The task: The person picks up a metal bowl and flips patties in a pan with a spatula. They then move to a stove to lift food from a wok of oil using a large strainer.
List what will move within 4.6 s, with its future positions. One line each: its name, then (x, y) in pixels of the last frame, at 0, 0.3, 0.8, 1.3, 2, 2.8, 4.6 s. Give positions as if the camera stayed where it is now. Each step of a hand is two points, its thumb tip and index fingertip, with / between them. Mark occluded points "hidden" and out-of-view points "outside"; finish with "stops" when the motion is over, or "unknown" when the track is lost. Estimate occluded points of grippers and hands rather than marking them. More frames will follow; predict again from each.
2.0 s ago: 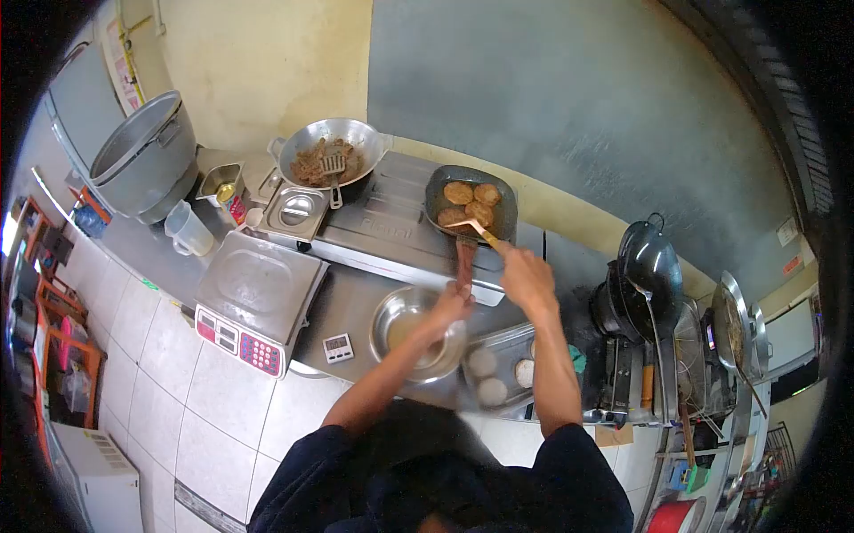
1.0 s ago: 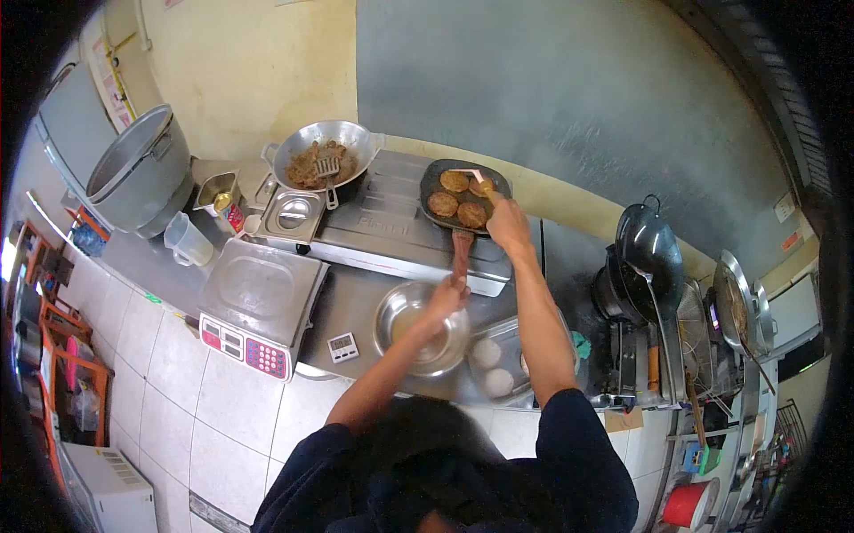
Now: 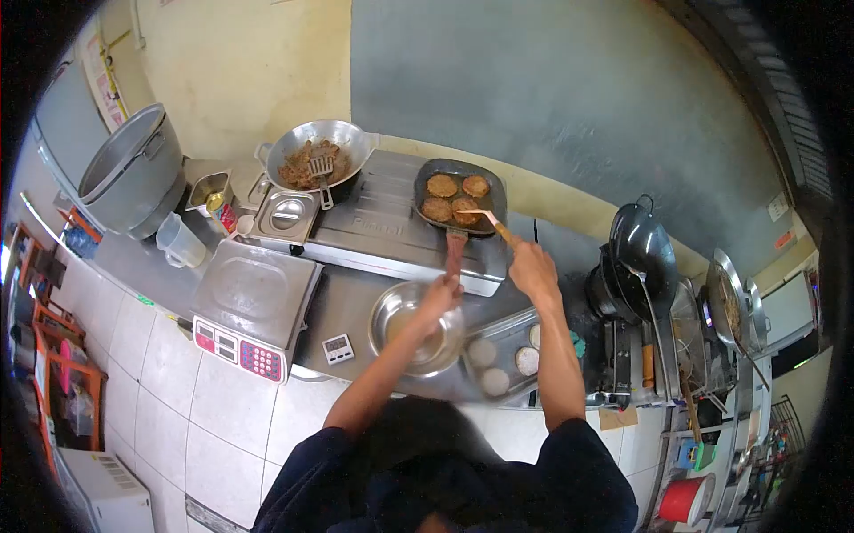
pink spatula with wooden handle: (496, 224) (499, 224) (499, 210) (510, 213) (514, 217) (530, 357) (529, 375)
left hand: (455, 273)/(459, 279) (455, 274)/(458, 278) (450, 277)/(454, 277) (450, 277)/(454, 275) (444, 297)/(445, 292) (463, 412)/(465, 413) unknown
right hand: (519, 255)/(514, 234) (519, 249)/(515, 235) (509, 241)/(507, 219) (525, 246)/(519, 225) (530, 256)/(527, 233) (545, 392)/(548, 380) outside

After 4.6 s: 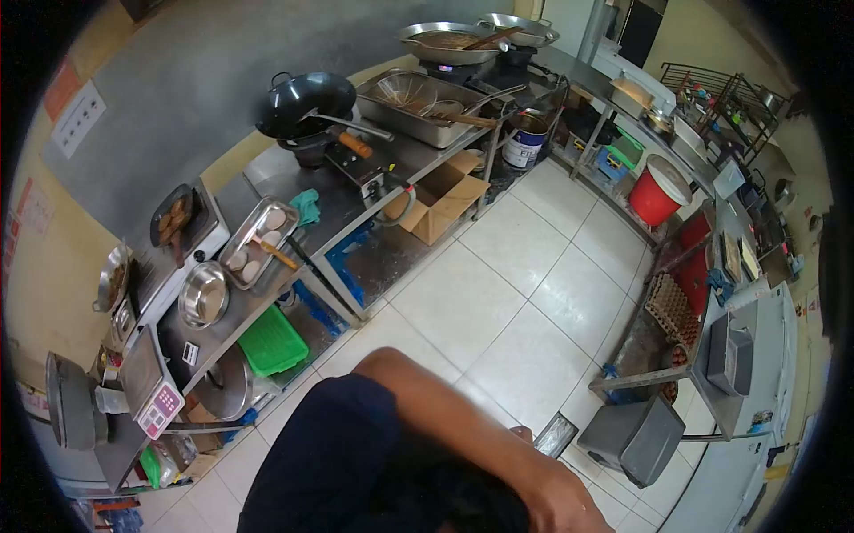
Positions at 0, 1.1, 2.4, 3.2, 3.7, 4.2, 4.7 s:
left hand: outside (642, 169)/(641, 184) (474, 3)/(478, 9) (500, 15)/(499, 23) (497, 25)/(498, 30) (510, 29)/(512, 37) (519, 31)/(519, 36)
right hand: (504, 428)/(506, 429) (549, 287)/(550, 287) (565, 196)/(564, 195) (555, 166)/(553, 166) (561, 175)/(560, 176) (559, 164)/(558, 166) (550, 145)/(549, 147)

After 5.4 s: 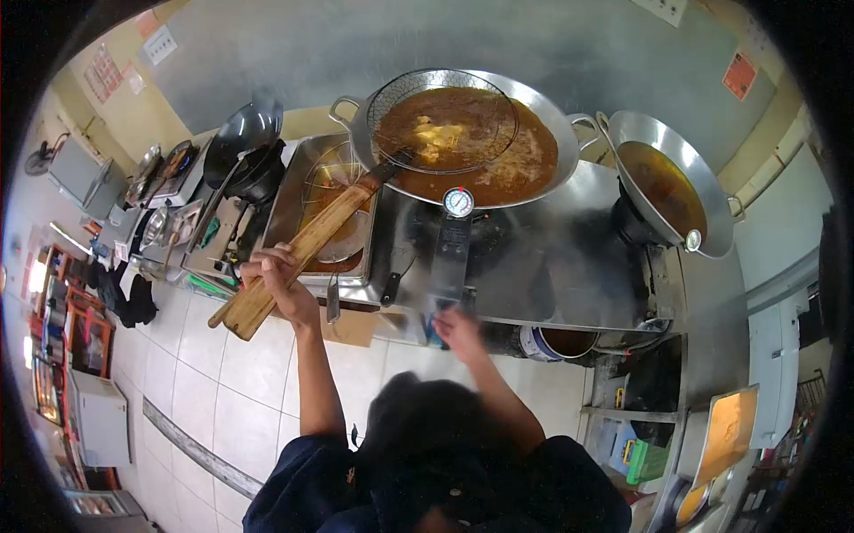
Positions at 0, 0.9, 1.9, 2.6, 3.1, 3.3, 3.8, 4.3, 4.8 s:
large wire strainer with thick wooden handle: (384, 171) (375, 176) (363, 172) (377, 174) (388, 184) (368, 190) (348, 188) (336, 188) (352, 178)
fine mesh skimmer with metal handle: (342, 240) (342, 240) (342, 240) (342, 240) (342, 240) (342, 241) (359, 238) (332, 248) (398, 222)
left hand: (267, 256)/(274, 270) (234, 247)/(252, 244) (227, 255)/(240, 252) (241, 261)/(243, 255) (312, 279)/(284, 263) (304, 272)/(277, 257) (286, 243)/(259, 232) (281, 236)/(255, 226) (280, 232)/(252, 227)
right hand: (450, 307)/(443, 310) (434, 307)/(436, 308) (423, 310)/(429, 309) (434, 312)/(425, 319) (345, 293)/(331, 306) (332, 275)/(331, 285) (351, 312)/(353, 302) (404, 351)/(393, 314) (560, 379)/(547, 334)

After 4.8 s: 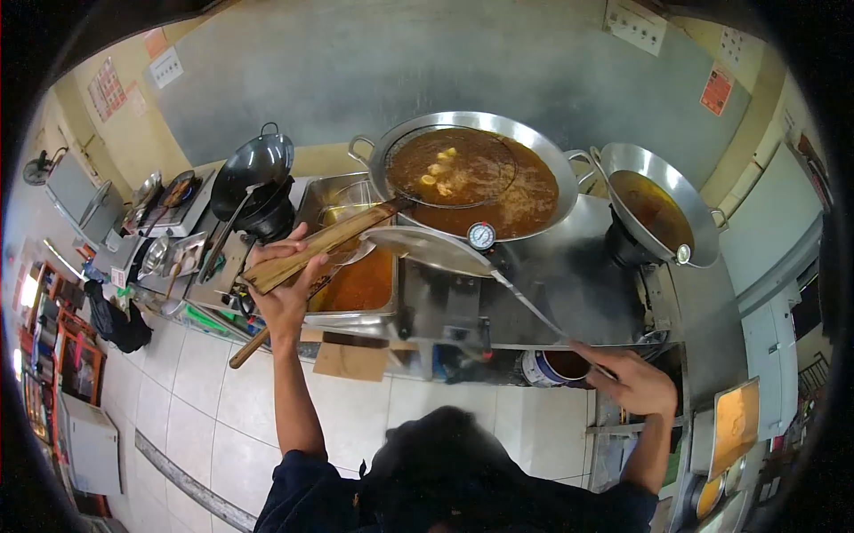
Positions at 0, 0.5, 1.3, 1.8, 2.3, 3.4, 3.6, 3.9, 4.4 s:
large wire strainer with thick wooden handle: (396, 205) (407, 203) (407, 207) (415, 204) stops
fine mesh skimmer with metal handle: (427, 251) (558, 150) (507, 200) (541, 179) (554, 166) (558, 156) (542, 174) (536, 198) (542, 172)
left hand: (323, 255)/(295, 248) (340, 260)/(308, 253) (345, 275)/(314, 272) (336, 273)/(305, 271) (331, 276)/(302, 274) (331, 281)/(301, 279) unknown
right hand: (590, 377)/(575, 339) (624, 259)/(623, 234) (543, 206)/(549, 208) (585, 212)/(588, 220) (603, 211)/(606, 223) (604, 207)/(605, 213) (585, 213)/(589, 222) (575, 206)/(581, 215) (608, 216)/(608, 225)

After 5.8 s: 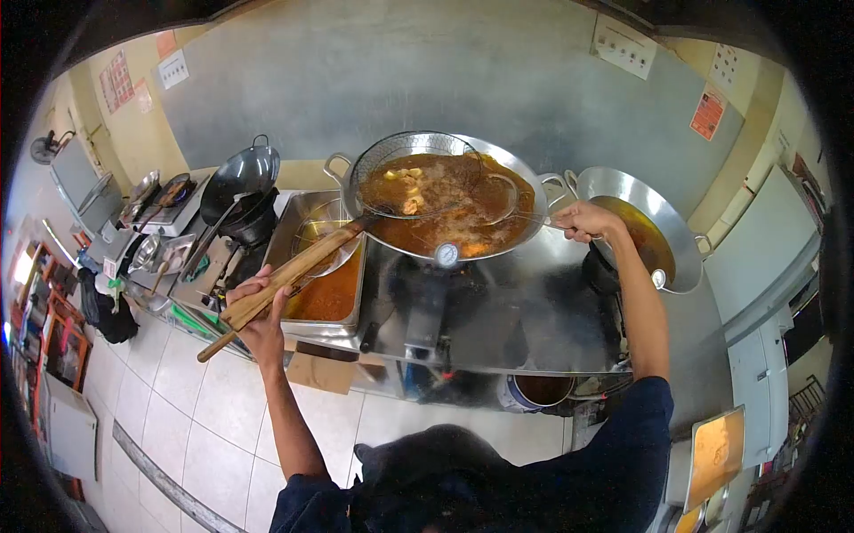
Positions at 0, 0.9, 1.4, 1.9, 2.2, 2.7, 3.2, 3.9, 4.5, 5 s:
large wire strainer with thick wooden handle: (362, 223) (360, 224) (365, 223) (363, 226) (358, 227) (347, 232) (328, 236) stops
fine mesh skimmer with metal handle: (487, 199) (520, 186) (528, 184) (522, 182) (522, 185) (443, 165) (204, 229) (131, 290) (259, 297) (281, 288)
left hand: (283, 286)/(260, 283) (286, 284)/(259, 278) (293, 278)/(266, 271) (293, 278)/(259, 260) (291, 284)/(255, 259) (275, 309)/(241, 283) (301, 457)/(296, 448) (297, 493)/(296, 489) (291, 465)/(293, 464) (289, 475)/(291, 479)
right hand: (555, 218)/(554, 225) (596, 231)/(589, 235) (601, 245)/(595, 243) (592, 256)/(589, 249) (590, 267)/(587, 259) (549, 245)/(545, 241) (306, 179)/(315, 173) (234, 305)/(242, 301) (358, 412)/(354, 386) (366, 400)/(367, 383)

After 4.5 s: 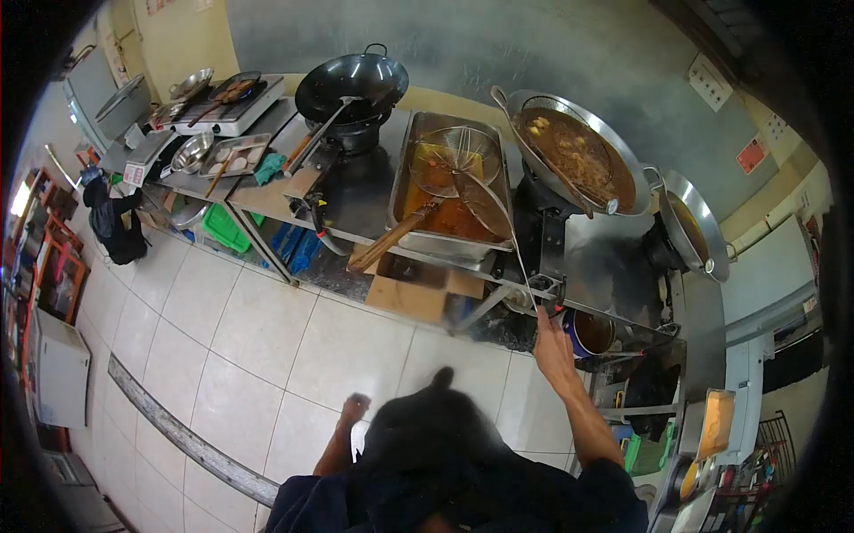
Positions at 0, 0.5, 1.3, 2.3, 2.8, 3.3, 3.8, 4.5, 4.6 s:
fine mesh skimmer with metal handle: (482, 204) (484, 200) (485, 217) (516, 200) stops
left hand: (367, 401)/(368, 400) (365, 413)/(364, 417) (366, 424)/(366, 418) (386, 405)/(385, 400) (407, 423)/(399, 424) (412, 406)/(406, 412) (422, 415)/(413, 418) (427, 403)/(422, 408) (426, 403)/(422, 408)
right hand: (545, 329)/(544, 304) (533, 321)/(533, 305) (575, 283)/(574, 263) (586, 181)/(549, 170) (519, 162)/(521, 161) (539, 156)/(545, 169) (542, 173)/(543, 175) (550, 170)/(551, 174) (549, 166)/(549, 170)

